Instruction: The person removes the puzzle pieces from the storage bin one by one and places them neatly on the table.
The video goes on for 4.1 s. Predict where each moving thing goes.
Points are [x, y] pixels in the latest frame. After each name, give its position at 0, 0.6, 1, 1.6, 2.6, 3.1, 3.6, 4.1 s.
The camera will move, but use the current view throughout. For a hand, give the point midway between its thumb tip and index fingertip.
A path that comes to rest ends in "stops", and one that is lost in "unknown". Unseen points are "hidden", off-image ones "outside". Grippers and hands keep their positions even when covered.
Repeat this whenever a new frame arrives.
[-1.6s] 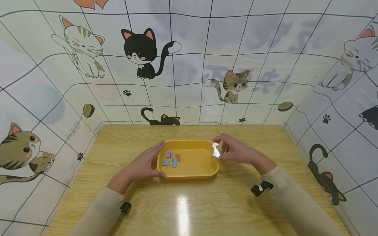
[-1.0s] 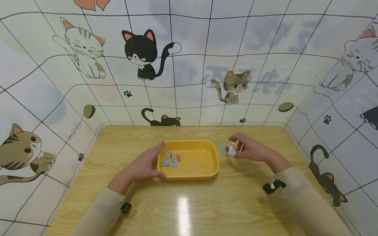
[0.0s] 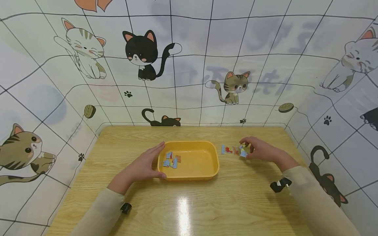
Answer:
right hand: [244, 151] [244, 152] [244, 152] [244, 152] [242, 144] [227, 142] [212, 148] [197, 153]

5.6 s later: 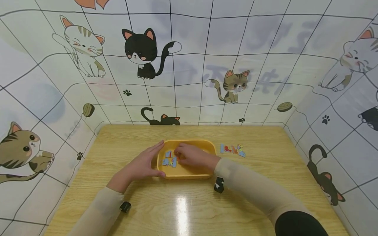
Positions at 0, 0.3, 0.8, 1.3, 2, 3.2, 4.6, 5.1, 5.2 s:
orange puzzle piece: [177, 157] [177, 157] [177, 157] [180, 156] [194, 151] [222, 144] [247, 145] [250, 146] [250, 146]
right hand: [178, 159] [177, 159] [178, 159] [181, 159] [195, 154] [222, 144] [247, 144] [251, 145] [251, 146]

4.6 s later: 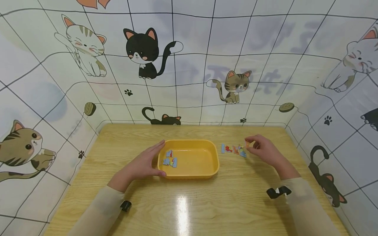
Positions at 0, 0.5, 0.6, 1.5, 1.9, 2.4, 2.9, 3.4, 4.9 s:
right hand: [248, 144] [252, 146] [252, 146] [249, 150] [249, 150] [249, 150] [249, 150] [250, 148] [224, 148]

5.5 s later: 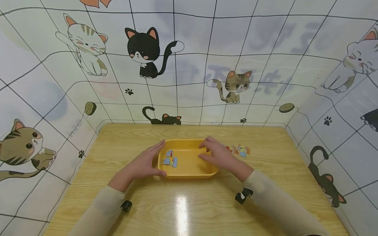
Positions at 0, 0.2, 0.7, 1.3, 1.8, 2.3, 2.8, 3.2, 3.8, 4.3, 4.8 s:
blue puzzle piece with yellow tab: [174, 162] [174, 162] [174, 162] [174, 162] [175, 163] [175, 163] [176, 163] [180, 161] [193, 151] [206, 145] [220, 143]
right hand: [201, 153] [196, 155] [186, 158] [178, 163] [176, 164] [176, 165] [178, 165] [181, 163] [195, 152] [207, 147] [220, 145]

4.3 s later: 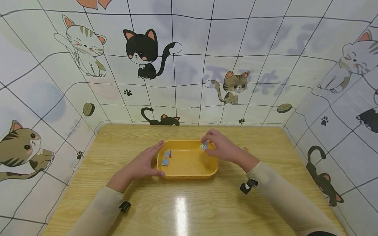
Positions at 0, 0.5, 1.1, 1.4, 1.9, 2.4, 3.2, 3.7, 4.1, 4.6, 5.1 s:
blue puzzle piece with yellow tab: [204, 146] [218, 143] [233, 144] [239, 144] [248, 146] [252, 149] [254, 152] stops
right hand: [205, 147] [218, 145] [234, 146] [241, 145] [249, 147] [253, 149] [255, 152] [254, 154] [254, 154] [254, 153] [253, 150]

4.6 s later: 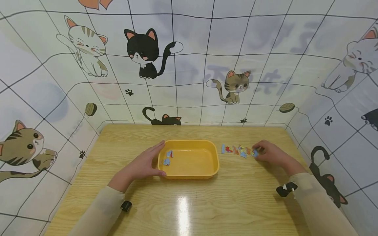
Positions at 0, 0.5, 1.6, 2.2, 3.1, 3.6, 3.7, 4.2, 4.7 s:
right hand: [256, 153] [255, 150] [208, 149] [183, 159] [171, 162] [169, 162] [169, 162] [169, 162] [173, 161]

